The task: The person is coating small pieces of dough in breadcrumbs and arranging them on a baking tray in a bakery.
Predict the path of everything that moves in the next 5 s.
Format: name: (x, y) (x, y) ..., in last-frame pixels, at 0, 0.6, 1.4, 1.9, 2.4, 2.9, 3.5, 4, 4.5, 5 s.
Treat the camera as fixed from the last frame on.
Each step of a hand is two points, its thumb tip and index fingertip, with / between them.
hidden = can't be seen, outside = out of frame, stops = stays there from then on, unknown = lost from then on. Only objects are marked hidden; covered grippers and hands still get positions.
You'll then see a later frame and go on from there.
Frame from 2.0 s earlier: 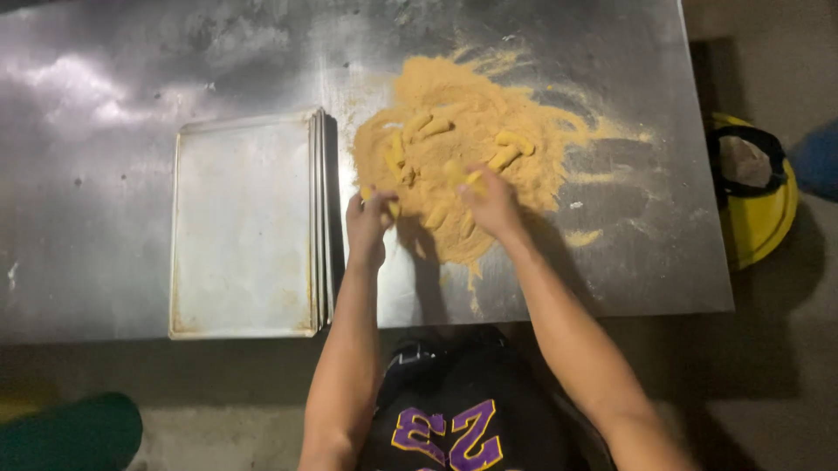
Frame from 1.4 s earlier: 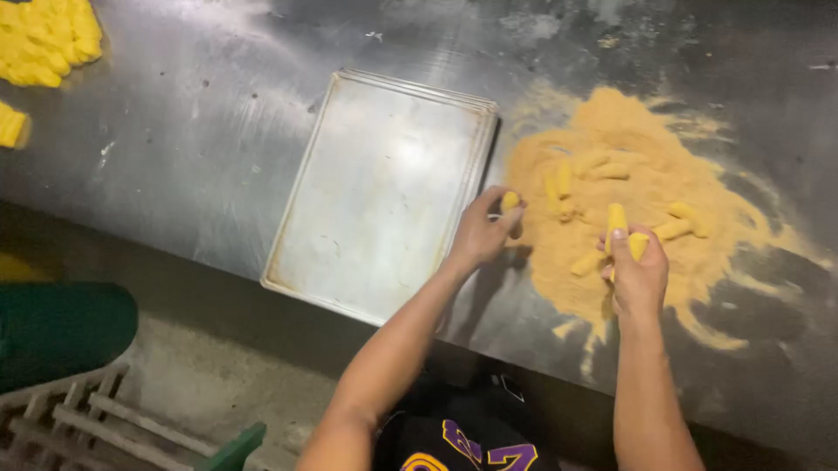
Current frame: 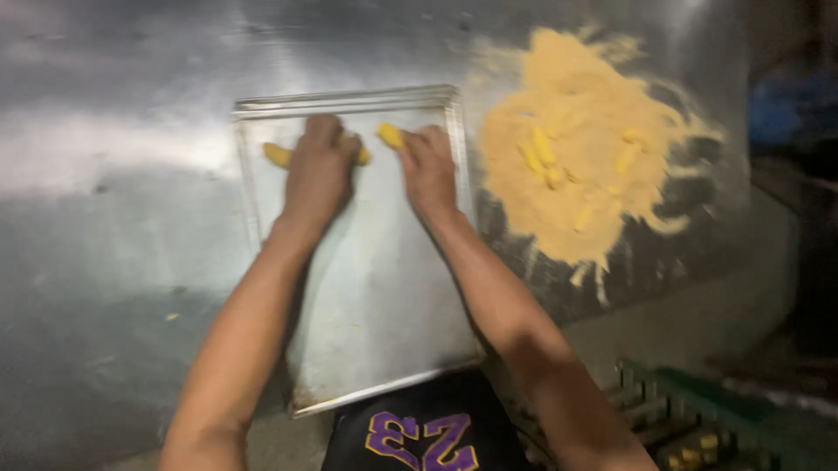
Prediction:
small yellow dough log: (392, 136) (406, 146) stops
small yellow dough log: hidden hidden (528, 149) (614, 140) (482, 215) (314, 211) (307, 207) stops
small yellow dough log: hidden hidden hidden hidden (561, 172) (359, 188) (376, 193) (347, 191) (359, 194) (359, 194)
small yellow dough log: hidden hidden (621, 142) (616, 160) (598, 186) (390, 196) (401, 187) (400, 182) (409, 188) (409, 188)
left hand: (353, 157)/(356, 146) (547, 179)/(540, 163) (580, 161)/(564, 147) (668, 152)/(651, 148) (515, 225)/(496, 217) (311, 218)/(280, 204) (354, 220)/(363, 199) (405, 240)/(417, 211) (581, 222)/(587, 193) (600, 178)/(590, 169)
right hand: (407, 150)/(409, 133) (559, 156)/(569, 143) (645, 149)/(653, 136) (654, 166)/(672, 149) (585, 196)/(595, 190) (367, 209)/(372, 196) (402, 204)/(406, 184) (424, 197)/(430, 178) (623, 182)/(635, 165) (631, 112)/(645, 100)

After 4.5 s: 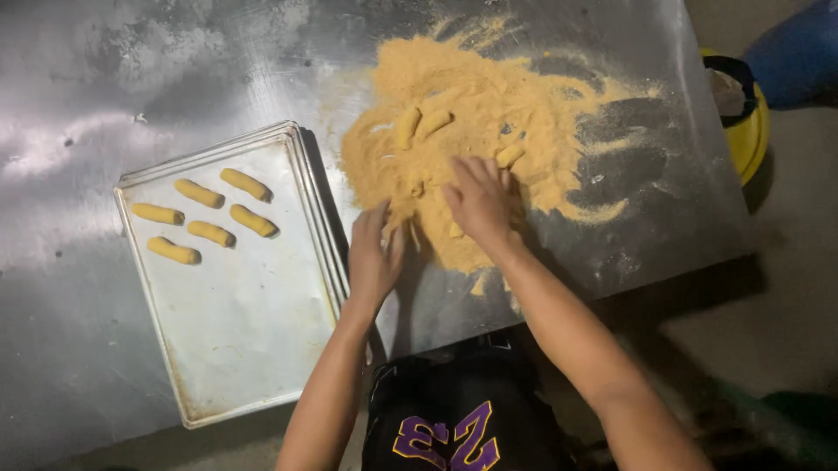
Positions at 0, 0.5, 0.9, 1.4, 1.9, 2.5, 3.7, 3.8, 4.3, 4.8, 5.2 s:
small yellow dough log: hidden (387, 192) (369, 198) (466, 132) (285, 288) (192, 296) (185, 291) stops
small yellow dough log: hidden hidden hidden hidden (369, 240) (218, 272) (231, 271) stops
small yellow dough log: hidden (470, 101) (441, 137) (512, 133) (392, 244) (249, 283) (282, 267) (273, 257) stops
small yellow dough log: hidden hidden hidden hidden hidden hidden hidden hidden hidden (446, 190) (486, 138)
small yellow dough log: hidden hidden hidden hidden hidden hidden hidden hidden (514, 175) (513, 160) (512, 148)
left hand: (395, 231)/(385, 201) (402, 183)/(394, 176) (375, 190)/(375, 184) (478, 131)/(461, 128) (275, 300)/(266, 286) (152, 321)/(146, 302) (282, 280)/(269, 257) (316, 269)/(303, 246) (464, 223)/(450, 214) (436, 187)/(431, 185) (502, 162)/(481, 137)
right hand: (454, 180)/(461, 161) (465, 103)/(483, 86) (462, 133)/(446, 121) (489, 152)/(498, 125) (351, 263)/(356, 247) (196, 298)/(185, 280) (460, 242)/(452, 220) (512, 230)/(499, 207) (496, 192)/(500, 167) (510, 219)/(487, 196) (507, 175)/(506, 161)

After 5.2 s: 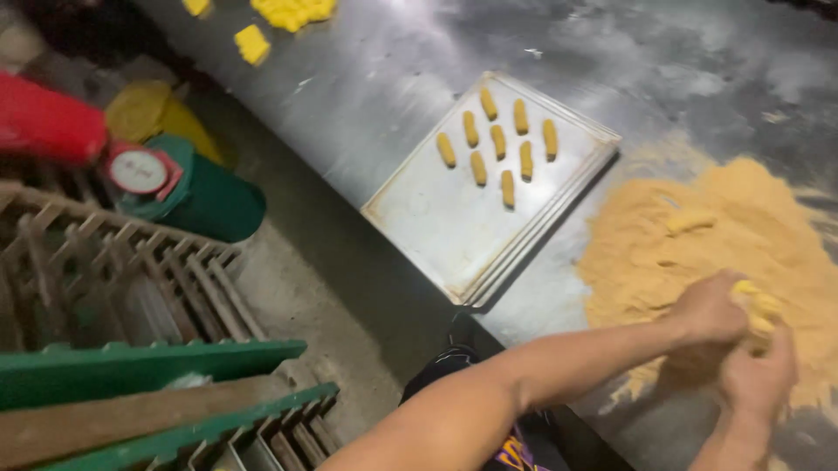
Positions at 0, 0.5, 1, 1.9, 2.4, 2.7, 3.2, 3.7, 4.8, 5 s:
small yellow dough log: (746, 290) (733, 268) (440, 196) (424, 177) stops
small yellow dough log: hidden hidden (501, 230) (453, 193) stops
small yellow dough log: (763, 318) (756, 284) (519, 251) (490, 216) stops
small yellow dough log: (690, 221) (690, 221) (690, 221) (690, 221) (690, 221) (698, 217) (668, 219) (700, 250) (398, 204) (402, 204)
small yellow dough log: hidden hidden hidden hidden hidden hidden hidden outside (417, 203) (419, 207)
small yellow dough log: hidden hidden hidden hidden hidden hidden (727, 325) outside (492, 262) (449, 246)
left hand: (745, 315)/(750, 283) (726, 283)/(717, 253) (438, 182)/(435, 173) (410, 172)/(417, 155) (498, 204)/(501, 181) (689, 227)/(689, 204) (687, 208)/(689, 207) (726, 257)/(712, 243) (384, 192)/(398, 183) (380, 194)/(395, 189)
right hand: (745, 322)/(757, 313) (734, 301)/(764, 289) (490, 231)/(501, 221) (463, 200)/(474, 188) (691, 267)/(702, 242) (751, 279)/(769, 268) (749, 333)/(749, 305) outside (408, 206)/(419, 194) (422, 222)/(437, 213)

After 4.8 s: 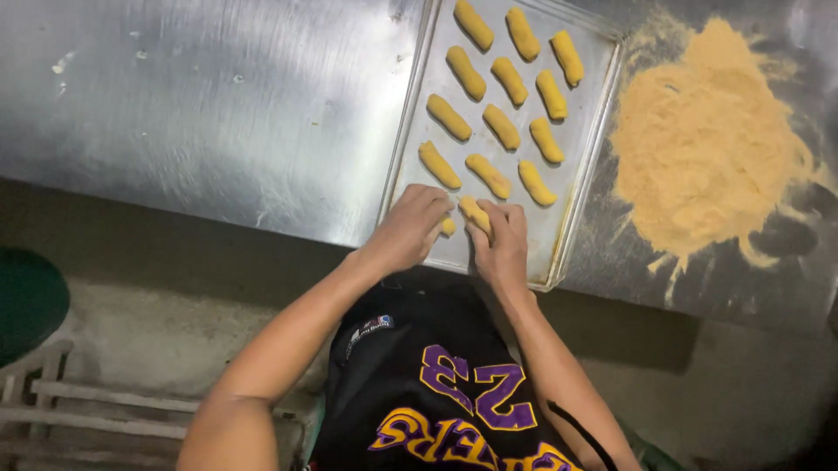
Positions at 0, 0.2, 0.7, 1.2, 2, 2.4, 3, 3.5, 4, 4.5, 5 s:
small yellow dough log: (444, 224) (440, 219) (423, 206) stops
small yellow dough log: (474, 213) (478, 218) (490, 225) (478, 215) stops
small yellow dough log: (569, 231) (510, 236) (527, 230) stops
left hand: (436, 223)/(452, 205) (419, 225)/(441, 211) (479, 225)/(489, 219) (478, 213)/(479, 179) (466, 184)/(462, 137) (492, 95)/(485, 45) (496, 80)/(493, 23) (506, 36)/outside (526, 16)/outside (728, 84)/(709, 116) (773, 132)/(758, 134)
right hand: (474, 226)/(484, 206) (500, 236)/(513, 217) (529, 244)/(538, 232) (535, 241)/(540, 225) (469, 199)/(486, 157) (491, 87)/(514, 44) (537, 100)/(563, 60) (545, 51)/(570, 11) (538, 27)/outside (807, 132)/(812, 121) (752, 201)/(767, 169)

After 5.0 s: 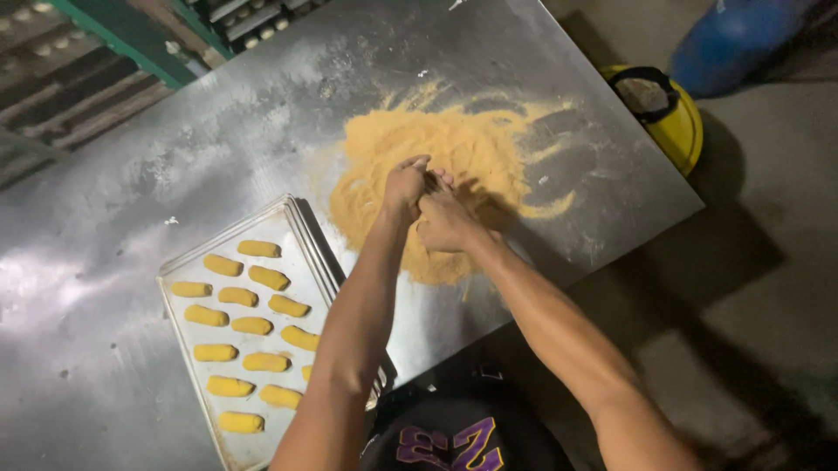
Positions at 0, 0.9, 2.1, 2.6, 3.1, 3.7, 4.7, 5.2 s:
metal baking tray: (259, 334) (259, 334) (273, 333) (298, 366) (606, 351) (759, 359) outside outside
small yellow dough log: (191, 289) (191, 289) (210, 288) (230, 307) (593, 241) (801, 271) hidden hidden
small yellow dough log: (224, 266) (224, 266) (244, 264) (275, 283) (650, 250) outside hidden hidden
small yellow dough log: (259, 249) (259, 249) (285, 239) (325, 258) (693, 258) outside hidden hidden
small yellow dough log: (206, 315) (206, 315) (223, 313) (245, 344) (582, 288) (768, 297) hidden hidden
small yellow dough log: (238, 297) (238, 297) (259, 291) (289, 322) (630, 300) (796, 336) hidden hidden
small yellow dough log: (268, 277) (268, 277) (295, 264) (332, 291) (664, 296) (812, 365) outside hidden
small yellow dough log: (215, 352) (215, 352) (225, 360) (246, 412) (579, 367) (749, 332) outside hidden
small yellow dough log: (251, 326) (251, 326) (272, 317) (302, 360) (615, 347) (762, 361) outside hidden
small yellow dough log: (288, 306) (288, 306) (310, 301) (351, 344) (673, 373) (800, 412) outside hidden
small yellow dough log: (230, 386) (230, 386) (242, 388) (261, 451) (556, 409) (710, 355) outside hidden
small yellow dough log: (266, 362) (266, 362) (289, 351) (314, 405) (589, 397) (721, 384) outside hidden
small yellow dough log: (301, 338) (301, 338) (327, 324) (365, 377) (648, 411) (755, 428) outside hidden
small yellow dough log: (241, 423) (241, 423) (249, 429) outside (546, 467) (688, 381) outside outside
small yellow dough log: (280, 396) (280, 396) (299, 392) (326, 466) (592, 468) (711, 421) outside outside
small yellow dough log: (309, 374) hidden (345, 368) (383, 438) outside (731, 464) outside outside
left hand: (419, 158)/(430, 156) (311, 153)/(350, 143) (256, 453)/(270, 446) unknown
right hand: (425, 225)/(414, 198) (417, 162)/(418, 148) (376, 404)/(385, 385) outside/(428, 442) outside outside outside outside

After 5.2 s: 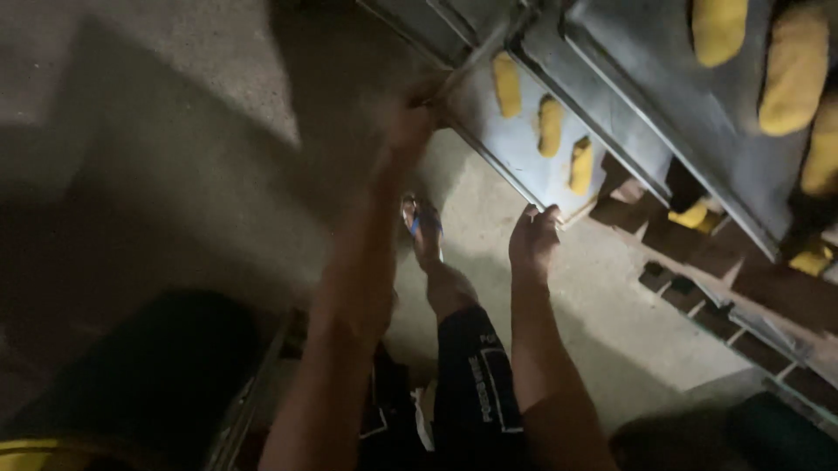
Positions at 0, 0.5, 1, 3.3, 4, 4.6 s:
metal baking tray: (537, 111) (506, 113) (516, 142) hidden hidden hidden
left hand: (444, 105)/(445, 80) (440, 73)/(430, 54) (422, 72)/(416, 64) outside outside outside
right hand: (558, 214)/(549, 204) (560, 176)/(556, 170) (565, 197)/(562, 190) unknown

